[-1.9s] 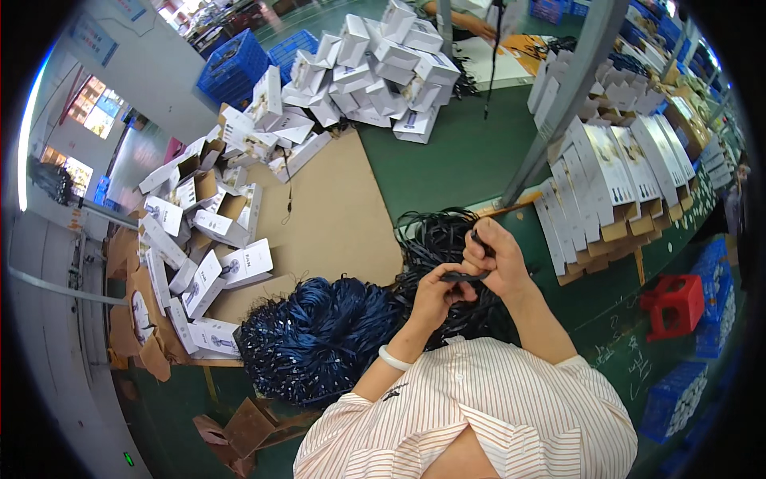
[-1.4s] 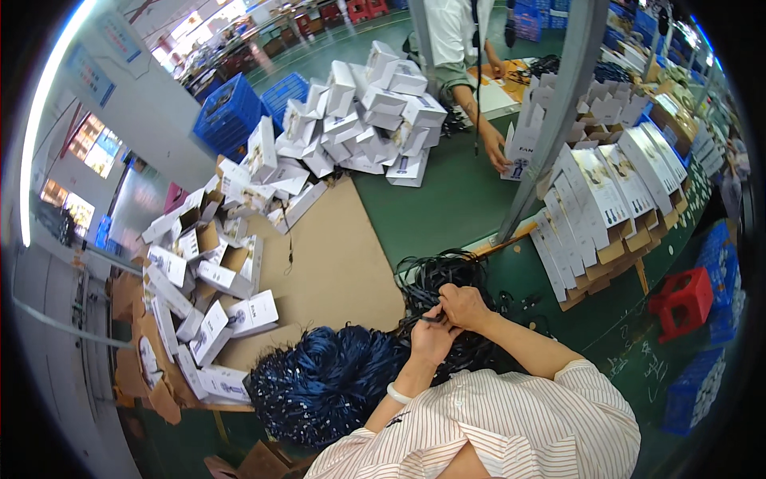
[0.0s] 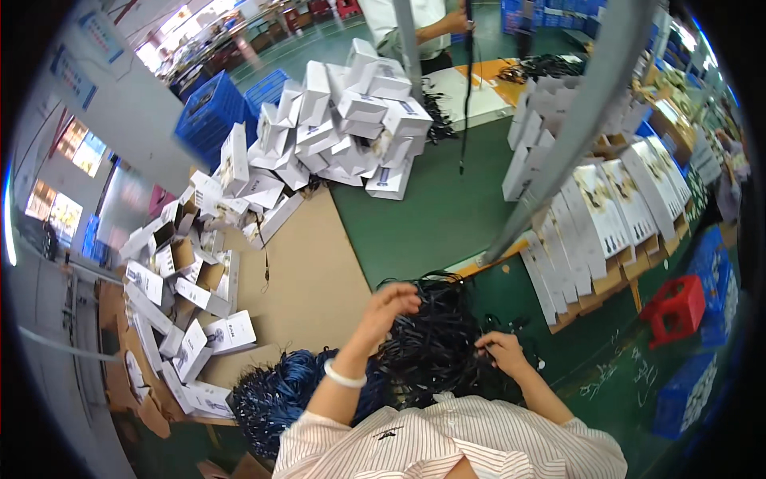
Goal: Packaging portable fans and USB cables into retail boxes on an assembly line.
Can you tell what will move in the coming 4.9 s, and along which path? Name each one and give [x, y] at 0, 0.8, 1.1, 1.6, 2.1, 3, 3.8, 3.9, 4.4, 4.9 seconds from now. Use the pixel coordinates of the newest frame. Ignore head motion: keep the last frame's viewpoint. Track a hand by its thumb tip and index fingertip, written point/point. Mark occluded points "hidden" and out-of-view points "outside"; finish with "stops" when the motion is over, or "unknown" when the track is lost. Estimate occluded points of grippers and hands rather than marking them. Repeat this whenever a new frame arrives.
white fan box: [361, 63] [339, 58] [343, 185] [398, 349] [413, 400] [558, 371] [661, 220] [636, 254] stops
black lanyard strap: [485, 351] [488, 348] [487, 323] [394, 385] hidden hidden hidden hidden hidden hidden
left hand: [407, 298]/[413, 290] [348, 80]/[323, 73] [283, 269]/[278, 232] [376, 360]/[408, 357] [433, 376]/[461, 376] [439, 379]/[467, 383] [454, 412]/[459, 406] [446, 412]/[451, 407] [433, 413]/[434, 411] [507, 363]/[512, 347]
right hand: [487, 347]/[477, 345] [476, 346]/[470, 340] [489, 319]/[482, 312] [425, 378]/[399, 380] [416, 454]/[403, 448] [571, 369]/[573, 365] [647, 205]/[647, 202] [659, 218]/[659, 216] [539, 340]/[541, 336] [515, 334]/[517, 331]

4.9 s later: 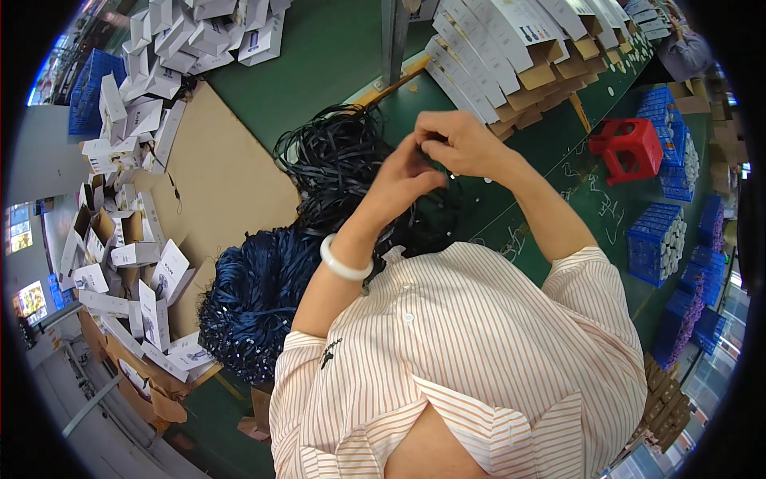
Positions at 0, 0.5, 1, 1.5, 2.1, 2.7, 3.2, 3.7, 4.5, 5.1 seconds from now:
white fan box: [99, 154] [99, 154] [99, 154] [99, 154] [99, 154] [100, 157] [112, 164] [217, 142] [339, 230] [455, 165]
black lanyard strap: [424, 146] [377, 88] [386, 65] [372, 186] [351, 169] [401, 137] [402, 145] [334, 66] hidden hidden
left hand: [435, 178]/[437, 159] outside [270, 179]/[277, 160] [373, 181]/[380, 166] [327, 171]/[344, 163] [127, 142]/[116, 174] [131, 159]/[123, 185] [253, 196]/[200, 177] [355, 267]/[311, 225] [365, 228]/[328, 191]
right hand: [434, 140]/[435, 136] [409, 80]/[397, 75] [402, 25]/[400, 42] [327, 123]/[332, 122] [360, 157]/[349, 153] [388, 140]/[388, 136] [392, 138]/[388, 145] [300, 34]/[288, 36] [366, 206]/[343, 186] [495, 197]/[504, 197]

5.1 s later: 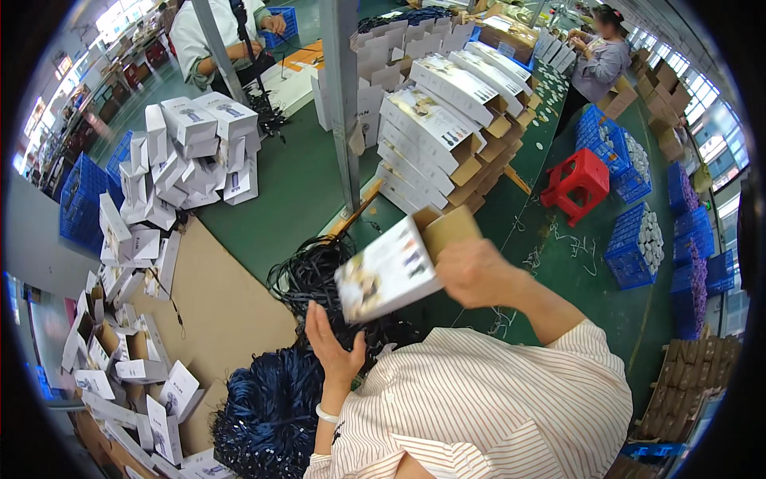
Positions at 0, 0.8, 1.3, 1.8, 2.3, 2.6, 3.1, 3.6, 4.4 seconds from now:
white fan box: [397, 266] [428, 115] [427, 142] stops
black lanyard strap: hidden hidden [406, 289] [364, 293] [345, 287] [354, 304] [313, 245] [283, 267] [297, 309]
left hand: [356, 335]/[321, 308] [359, 358]/[354, 343] [363, 359]/[360, 353] [364, 303]/[370, 295] [162, 342]/[191, 310] [245, 261]/[249, 235] [318, 260]/[330, 276] [305, 306]/[316, 313] [285, 331]/[299, 324]
right hand: [449, 281]/[455, 278] [462, 137]/[467, 132] [409, 290]/[410, 287] [368, 295]/[370, 293] [321, 214]/[315, 213] [233, 220]/[247, 232] [326, 227]/[314, 216] [287, 242]/[279, 238] [311, 282]/[315, 296]

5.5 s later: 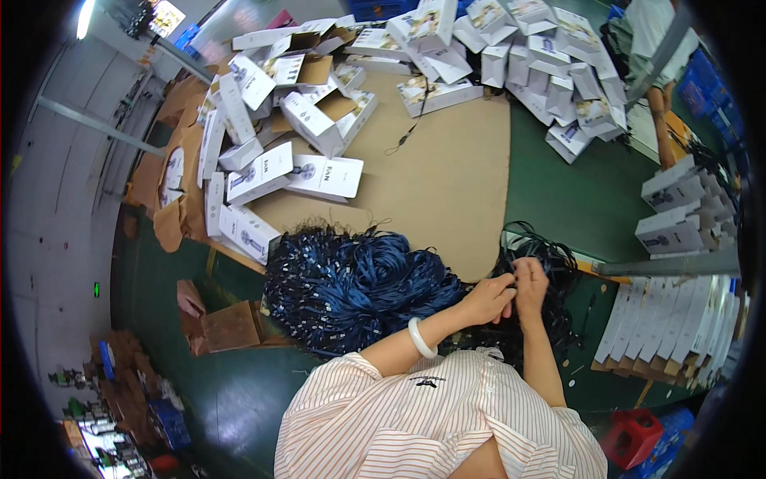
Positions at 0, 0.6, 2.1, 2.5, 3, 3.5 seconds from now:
white fan box: [433, 23] [434, 16] [514, 344] [531, 358] [549, 378] [571, 392]
black lanyard strap: [513, 283] [543, 307] hidden hidden hidden hidden
left hand: [513, 293]/[516, 290] [449, 37]/[407, 21] [462, 360]/[481, 303] [476, 370]/[500, 326] [478, 369]/[502, 334] [509, 367]/[543, 335]
right hand: [523, 263]/[517, 265] [535, 302]/[533, 302] [579, 364]/[586, 350] [579, 383]/[607, 349] [542, 390]/[562, 366] [567, 413]/[586, 398]

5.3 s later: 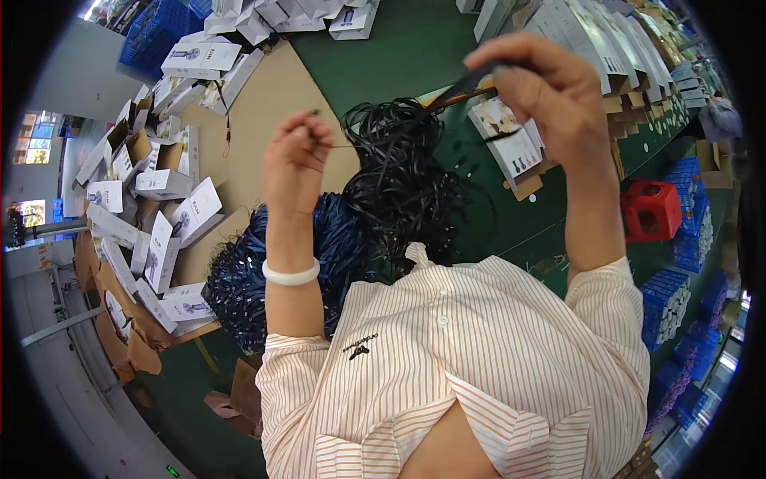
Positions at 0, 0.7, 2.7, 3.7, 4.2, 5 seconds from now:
white fan box: [164, 181] [164, 181] [195, 198] [378, 227] [386, 217] [496, 161]
black lanyard strap: [469, 81] [455, 100] [423, 151] [390, 172] [431, 183] hidden
left hand: [300, 128]/[304, 109] [452, 134]/[451, 149] [200, 234]/[181, 213] [335, 275]/[359, 213] [342, 272]/[357, 208] [400, 211]/[397, 179]
right hand: [505, 79]/[476, 67] [505, 10]/[471, 5] [409, 125]/[416, 138] [401, 174]/[403, 161] [459, 174]/[456, 141] [534, 175]/[532, 168]

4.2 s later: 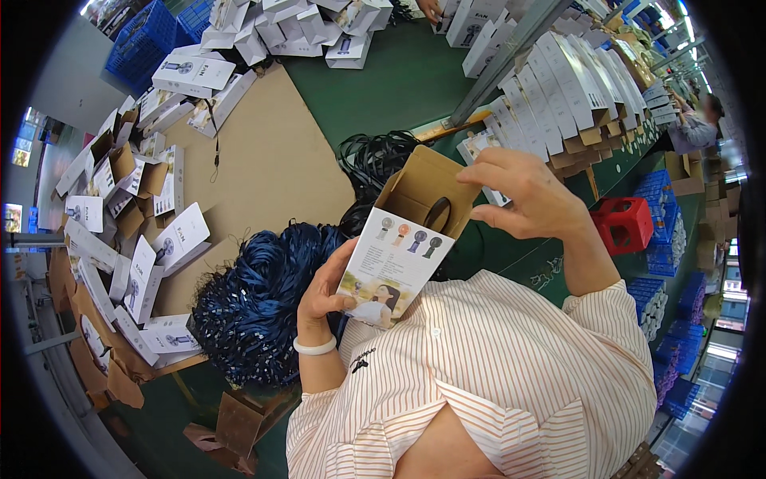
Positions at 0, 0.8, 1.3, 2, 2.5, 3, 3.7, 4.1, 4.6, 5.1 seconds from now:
white fan box: [401, 249] [498, 193] [503, 153] stops
black lanyard strap: hidden hidden hidden [409, 178] [433, 119] [437, 83] [418, 164] [404, 178] [391, 202] [428, 169]
left hand: [355, 305]/[364, 240] [399, 242]/[396, 211] [383, 222]/[378, 211] [411, 189]/[407, 188] [407, 145]/[412, 143] [382, 9]/[406, 9] [401, 198]/[395, 206] [381, 182]/[391, 183] [399, 205]/[403, 205] [316, 197]/[306, 173]
right hand: [478, 208]/[475, 178] [528, 205]/[526, 198] [519, 179]/[516, 180] [424, 186]/[410, 170] [467, 104]/[443, 101] outside [427, 161]/[419, 139] [435, 173]/[430, 184] [390, 182]/[382, 181] [418, 163]/[413, 167]

